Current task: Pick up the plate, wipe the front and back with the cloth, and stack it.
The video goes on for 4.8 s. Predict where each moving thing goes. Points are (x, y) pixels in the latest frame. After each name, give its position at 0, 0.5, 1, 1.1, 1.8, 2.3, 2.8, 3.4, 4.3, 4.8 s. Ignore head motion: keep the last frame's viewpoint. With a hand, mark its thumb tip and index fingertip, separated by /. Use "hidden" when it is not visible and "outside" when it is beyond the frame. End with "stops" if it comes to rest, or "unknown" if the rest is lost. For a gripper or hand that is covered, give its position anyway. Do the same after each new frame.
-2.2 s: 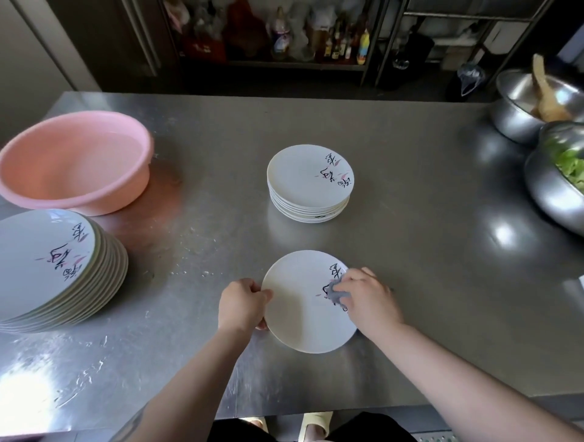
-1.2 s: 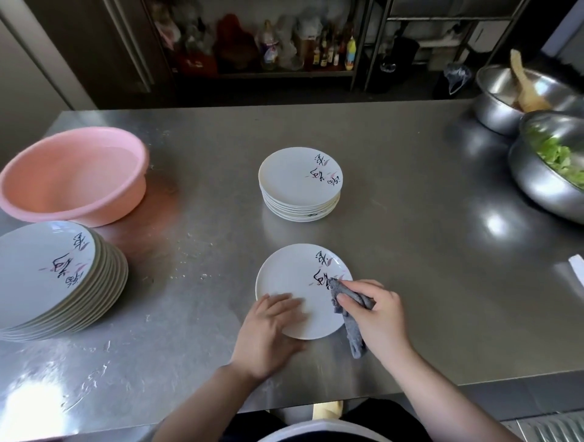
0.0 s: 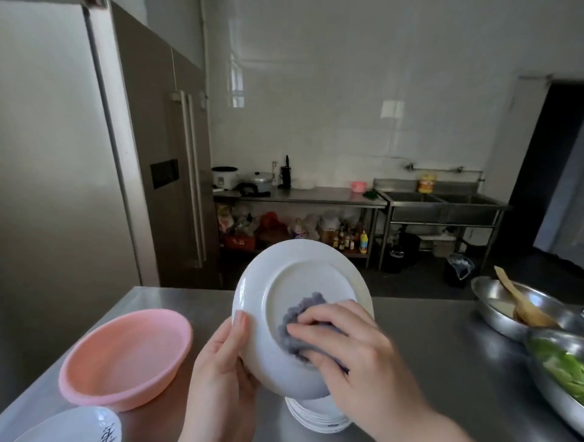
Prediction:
gray cloth: (301, 326) (333, 279) (341, 317) (346, 302) (312, 290) (291, 331) (318, 326) (337, 338) (387, 379) (409, 421)
white plate with calligraphy: (303, 317) (306, 301) (291, 311) (295, 313) (300, 332) (283, 307) (280, 304) (283, 306) (301, 366) (328, 361)
left hand: (247, 314)/(274, 304) (258, 292)/(283, 286) (246, 300)/(267, 295) (256, 302)/(270, 299) (262, 319)/(277, 321) (238, 314)/(256, 311) (234, 311)/(248, 305) (232, 310)/(252, 302) (284, 351)/(293, 358) (324, 386)/(334, 381)
right hand: (312, 341)/(292, 323) (315, 278)/(310, 253) (329, 314)/(318, 295) (332, 288)/(325, 269) (296, 277)/(286, 262) (288, 343)/(278, 327) (314, 332)/(306, 313) (329, 330)/(325, 314) (376, 359)/(378, 343) (398, 399)/(397, 386)

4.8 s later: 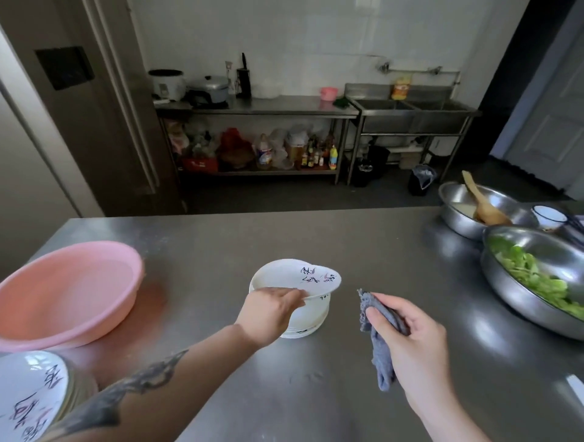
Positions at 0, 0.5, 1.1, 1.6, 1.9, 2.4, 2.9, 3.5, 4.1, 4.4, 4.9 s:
gray cloth: (381, 333) (371, 336) (363, 342) (247, 386) outside outside outside outside (337, 425) (336, 427) (302, 417)
white plate with calligraphy: (297, 280) (295, 290) stops
white plate with calligraphy: (18, 403) (18, 403) (18, 403) (18, 403) (18, 403) (19, 418) (12, 418) (90, 408) (285, 428) (293, 435) (293, 440)
left hand: (292, 305)/(302, 300) (300, 316)/(305, 306) (294, 321)/(297, 299) outside/(109, 431) outside outside outside outside outside/(230, 425) outside/(247, 432) outside
right hand: (369, 313)/(369, 302) (360, 318)/(359, 306) (351, 324)/(353, 312) (228, 378)/(226, 363) (120, 440)/(109, 428) (9, 441)/outside (8, 428)/outside (120, 412)/(117, 395) (325, 402)/(326, 389) (322, 418)/(320, 402) (305, 422)/(297, 413)

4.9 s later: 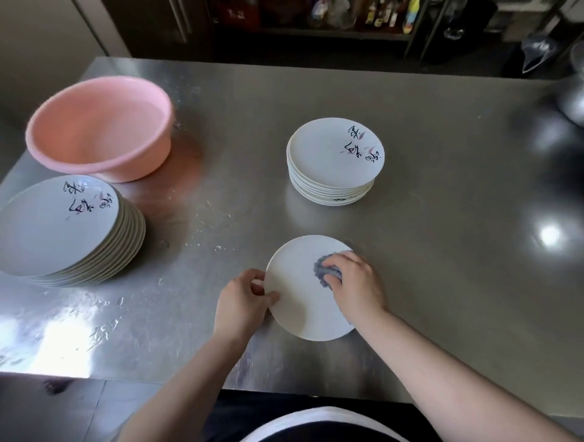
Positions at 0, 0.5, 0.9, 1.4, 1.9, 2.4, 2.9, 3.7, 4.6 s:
gray cloth: (328, 271) (325, 287) (293, 254) (304, 250) (300, 255) (304, 251) (313, 251) (315, 250) (344, 284)
white plate with calligraphy: (315, 288) (316, 289) (317, 291) (323, 289) (320, 292) (324, 291) (328, 289) (330, 289) (312, 273)
left hand: (275, 294)/(272, 281) (270, 299)/(268, 289) (283, 249)/(278, 254) (284, 260)/(278, 263) (276, 268)/(270, 272) (275, 279)/(268, 284) (283, 288)/(276, 295) (275, 274)/(278, 283) (271, 256)/(264, 269)
right hand: (329, 275)/(322, 267) (333, 294)/(320, 290) (303, 260)/(291, 251) (310, 255)/(302, 246) (303, 260)/(296, 252) (309, 258)/(301, 249) (318, 255)/(310, 247) (320, 254)/(312, 246) (350, 286)/(335, 281)

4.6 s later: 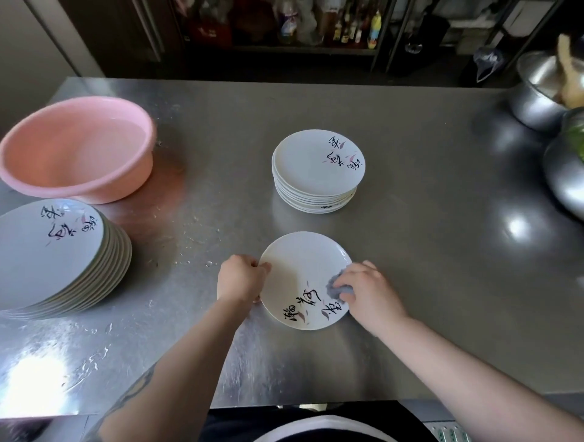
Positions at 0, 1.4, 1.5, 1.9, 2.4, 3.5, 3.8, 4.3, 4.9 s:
gray cloth: (339, 288) (372, 249) (373, 232) (319, 131) (341, 87) (272, 139) (307, 154) (297, 97) (374, 110)
white plate with calligraphy: (306, 281) (290, 246) (291, 233) (321, 181) (312, 175) (295, 120) (280, 119) (326, 149) (285, 136)
left hand: (265, 267)/(259, 280) (257, 223)/(265, 236) (244, 207)/(255, 223) (252, 144)/(282, 149) (286, 122)/(299, 134) (204, 76)/(287, 108) (189, 85)/(231, 91) (247, 116)/(273, 121) (200, 101)/(223, 102)
right hand: (344, 289)/(329, 286) (358, 239)/(359, 216) (354, 223)/(355, 199) (314, 148)/(305, 116) (329, 91)/(326, 53) (276, 152)/(251, 131) (309, 168)/(295, 142) (294, 116)/(275, 82) (362, 86)/(352, 60)

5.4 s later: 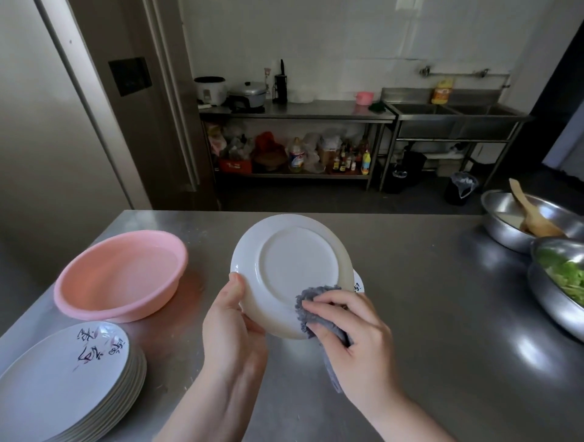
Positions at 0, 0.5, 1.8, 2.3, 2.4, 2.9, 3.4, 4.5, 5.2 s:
gray cloth: (319, 314) (378, 337) (387, 341) (349, 364) (318, 372) (157, 415) outside (218, 422) outside
white plate with calligraphy: (292, 276) (321, 267) (323, 285) stops
white plate with calligraphy: (57, 382) (57, 382) (57, 382) (57, 382) (57, 382) (57, 382) (61, 382) (149, 390) outside
left hand: (239, 271)/(254, 271) (312, 265)/(313, 270) (334, 315)/(339, 308) (256, 355)/(266, 341) (214, 386)/(222, 370) outside (1, 409)/outside (89, 401)/(84, 368) outside/(272, 428)
right hand: (315, 317)/(308, 299) (369, 321)/(367, 305) (378, 327)/(376, 312) (338, 353)/(334, 337) (304, 362)/(300, 346) (146, 410)/(133, 400) (77, 428)/(47, 423) (219, 400)/(212, 384) (361, 441)/(352, 422)

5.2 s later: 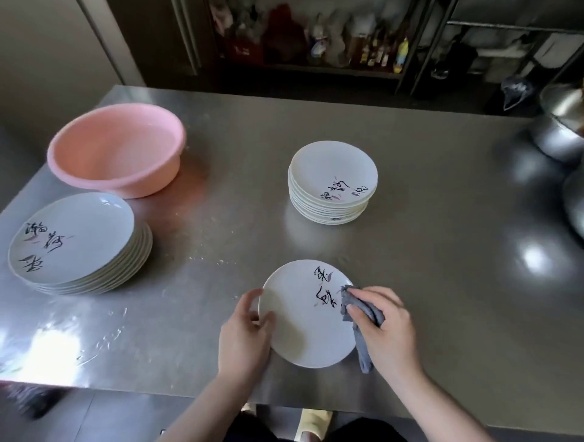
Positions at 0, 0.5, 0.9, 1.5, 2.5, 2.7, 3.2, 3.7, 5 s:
gray cloth: (361, 319) (310, 285) (329, 317) (302, 270) (302, 275) (323, 273) (318, 274) (322, 272) (340, 317)
white plate with calligraphy: (310, 314) (311, 314) (311, 316) (304, 310) (308, 312) (305, 307) (300, 310) (299, 302) (296, 297)
left hand: (270, 316)/(270, 293) (265, 307)/(273, 284) (260, 303)/(275, 286) (261, 283)/(263, 281) (275, 275)/(266, 281) (260, 293)/(252, 300) (257, 292)/(248, 295) (262, 277)/(255, 280) (272, 310)/(275, 300)
right hand: (351, 308)/(345, 292) (311, 290)/(301, 277) (332, 331)/(318, 320) (307, 280)/(297, 271) (311, 281)/(299, 275) (332, 286)/(319, 281) (328, 285)/(314, 279) (333, 284)/(318, 276) (333, 310)/(325, 299)

